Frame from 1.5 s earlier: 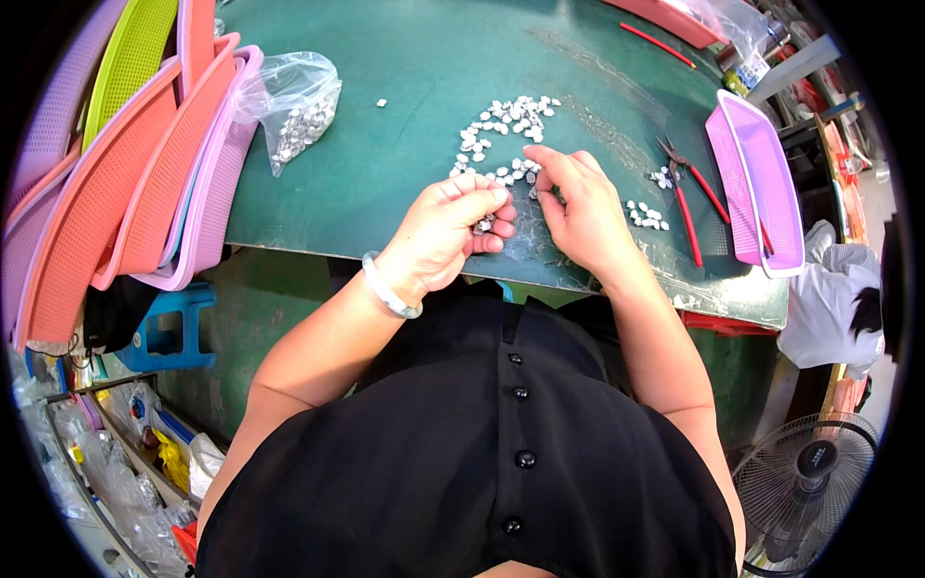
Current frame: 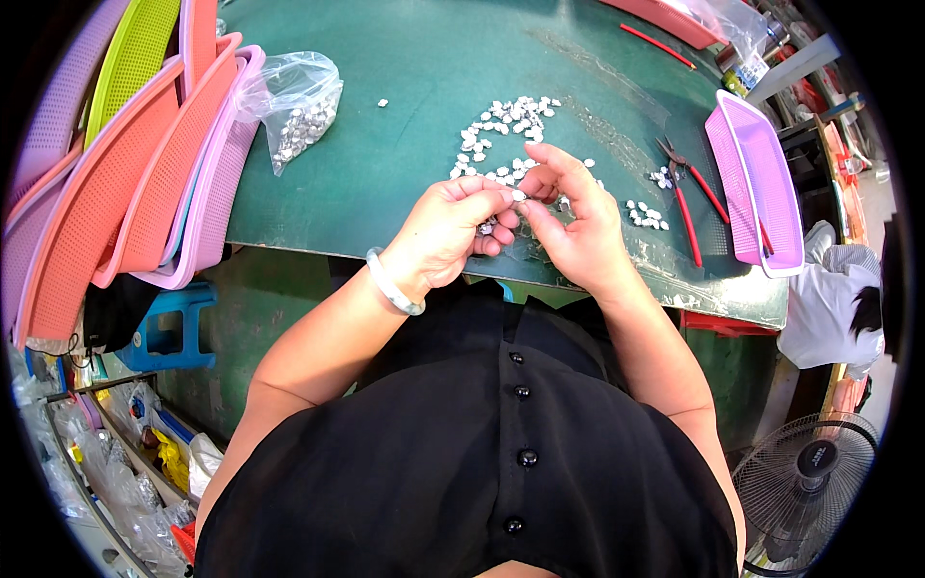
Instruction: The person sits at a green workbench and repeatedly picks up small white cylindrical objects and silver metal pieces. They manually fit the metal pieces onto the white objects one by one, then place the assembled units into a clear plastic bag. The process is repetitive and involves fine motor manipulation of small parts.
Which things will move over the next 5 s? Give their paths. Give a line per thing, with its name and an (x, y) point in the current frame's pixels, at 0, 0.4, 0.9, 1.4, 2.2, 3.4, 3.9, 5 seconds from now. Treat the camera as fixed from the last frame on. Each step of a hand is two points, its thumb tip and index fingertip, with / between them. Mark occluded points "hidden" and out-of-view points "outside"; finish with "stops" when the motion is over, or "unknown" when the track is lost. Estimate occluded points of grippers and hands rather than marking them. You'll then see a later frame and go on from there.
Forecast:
small white and silver piece: (519, 195) (517, 195) (515, 195) (518, 202) (590, 224) hidden hidden hidden
small white and silver piece: hidden hidden hidden hidden (563, 203) hidden (548, 190) (533, 206)
left hand: (505, 192)/(512, 201) (503, 191)/(509, 204) (503, 189)/(509, 203) (506, 193)/(513, 204) (502, 195)/(511, 214) (503, 198)/(512, 212) (505, 197)/(514, 213) (522, 201)/(529, 214)
right hand: (532, 204)/(532, 150) (528, 201)/(532, 146) (532, 199)/(533, 148) (529, 211)/(530, 159) (604, 235)/(606, 198) (577, 205)/(567, 171) (556, 200)/(550, 160) (544, 215)/(552, 162)

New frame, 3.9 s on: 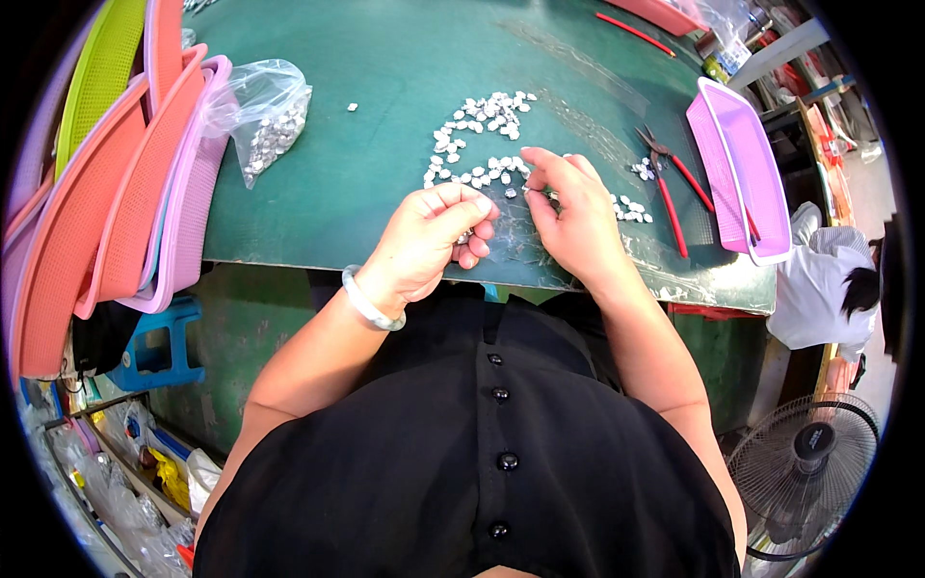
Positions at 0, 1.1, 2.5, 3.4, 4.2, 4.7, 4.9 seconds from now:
small white and silver piece: (526, 188) (511, 206) (513, 209) hidden hidden hidden hidden
left hand: (482, 199)/(492, 215) (499, 202)/(507, 215) (502, 203)/(509, 204) (477, 191)/(491, 194) (495, 195)/(500, 206) stops
right hand: (535, 198)/(528, 157) (523, 216)/(529, 160) (528, 218)/(534, 159) (521, 202)/(509, 164) (521, 212)/(525, 161) (524, 201)/(532, 149) (522, 202)/(530, 149)

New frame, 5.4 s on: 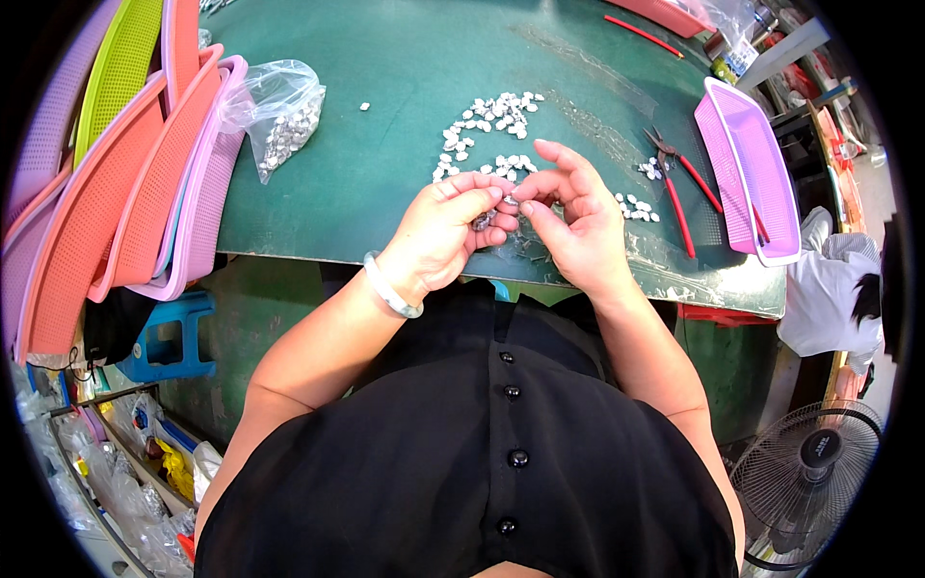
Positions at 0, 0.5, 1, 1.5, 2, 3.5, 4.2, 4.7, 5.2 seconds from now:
small white and silver piece: hidden hidden (526, 174) (525, 176) (523, 178) (515, 195) hidden hidden hidden
small white and silver piece: hidden hidden hidden hidden hidden hidden (534, 181) (519, 193) (518, 193)
right hand: (530, 206)/(538, 146) (548, 176)/(543, 131) (547, 178)/(538, 129) (540, 180)/(529, 132) (540, 184)/(525, 138) (535, 198)/(536, 139) (549, 188)/(541, 140) (534, 201)/(536, 140) (539, 193)/(542, 141)

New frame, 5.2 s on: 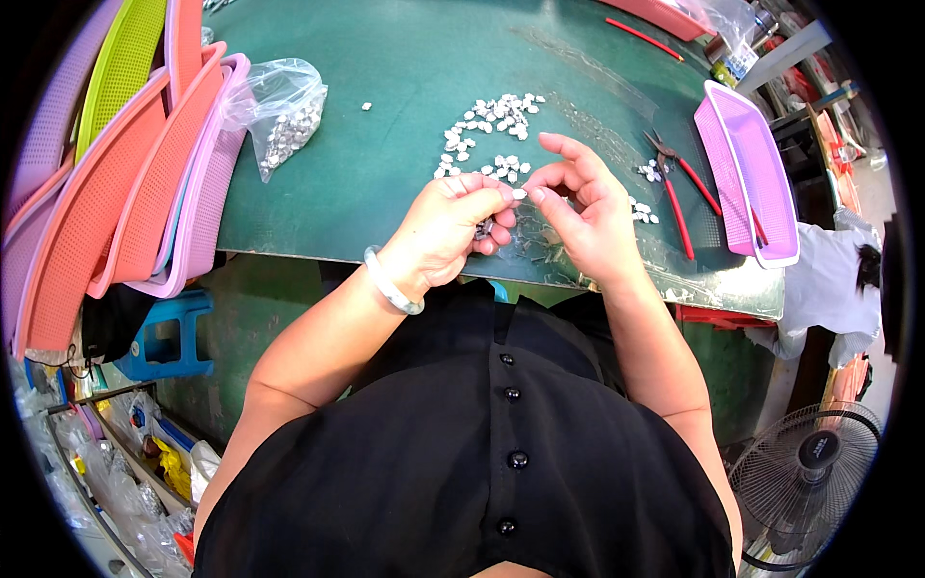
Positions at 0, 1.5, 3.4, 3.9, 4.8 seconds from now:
handful of white and silver pieces: (484, 227) (478, 219) (477, 212) (238, 77) hidden
left hand: (509, 190)/(510, 199) (495, 179)/(503, 189) (493, 179)/(504, 178) (230, 47)/(238, 48) (293, 56)/(302, 51)
right hand: (540, 194)/(543, 142) (544, 174)/(530, 129) (540, 197)/(546, 142) (561, 200)/(564, 152) (559, 179)/(556, 142)

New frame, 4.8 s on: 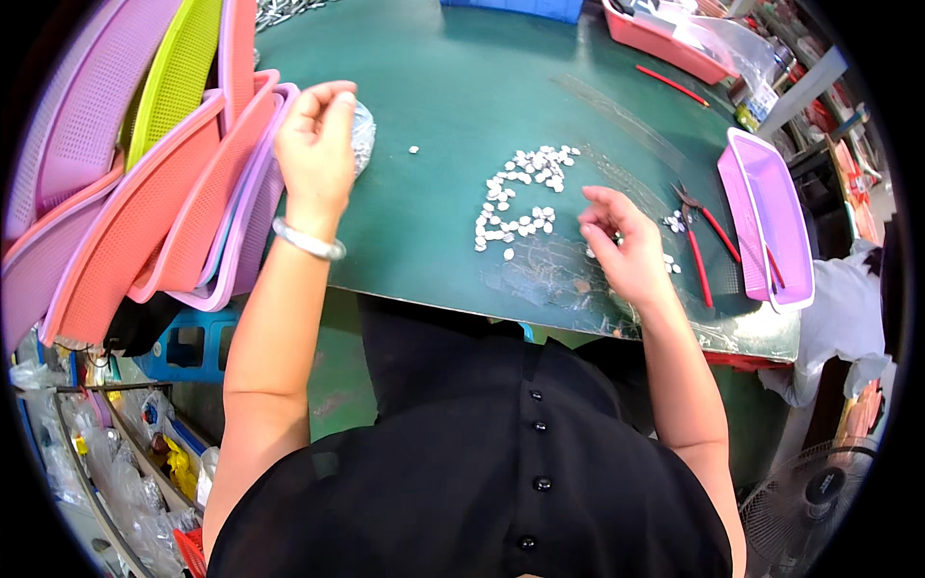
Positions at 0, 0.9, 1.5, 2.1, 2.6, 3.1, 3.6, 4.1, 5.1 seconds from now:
small white and silver piece: hidden hidden hidden (553, 225) (554, 233) (553, 233) (553, 238) (509, 237) hidden
left hand: (346, 98)/(354, 93) (514, 230)/(520, 227) (493, 223)/(501, 219) (537, 231)/(544, 235) (546, 230)/(549, 241) (543, 229)/(546, 238) (541, 230)/(550, 233) (503, 224)/(521, 223) (520, 236)/(529, 236)
right hand: (589, 230)/(587, 194) (559, 219)/(546, 186) (547, 208)/(536, 185) (567, 221)/(561, 187) (565, 229)/(562, 194) (569, 238)/(568, 197) (563, 243)/(571, 192) (566, 231)/(558, 194) (564, 236)/(550, 197)

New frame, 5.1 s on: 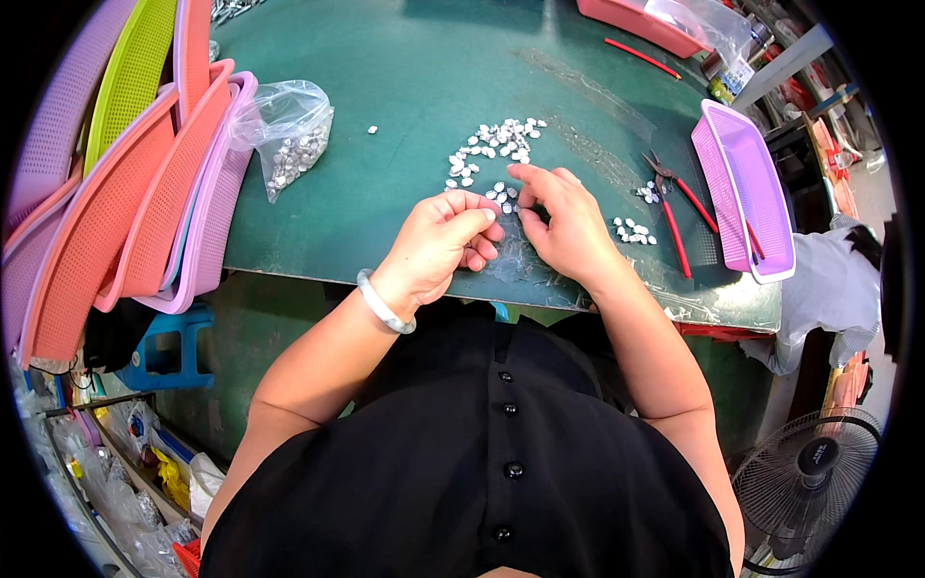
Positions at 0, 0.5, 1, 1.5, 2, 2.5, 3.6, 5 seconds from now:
small white and silver piece: (516, 208) (508, 213) (511, 211) (513, 216) (558, 241) hidden hidden hidden
left hand: (487, 212)/(497, 212) (497, 208)/(506, 217) (499, 206)/(506, 214) (502, 211)/(510, 214) (507, 232)/(521, 230) (485, 225)/(498, 225) unknown
right hand: (534, 211)/(518, 171) (530, 220)/(524, 165) (526, 220)/(526, 168) (530, 221)/(529, 171) (571, 238)/(559, 206) (525, 197)/(513, 164) (526, 204)/(509, 171) (525, 221)/(524, 171)

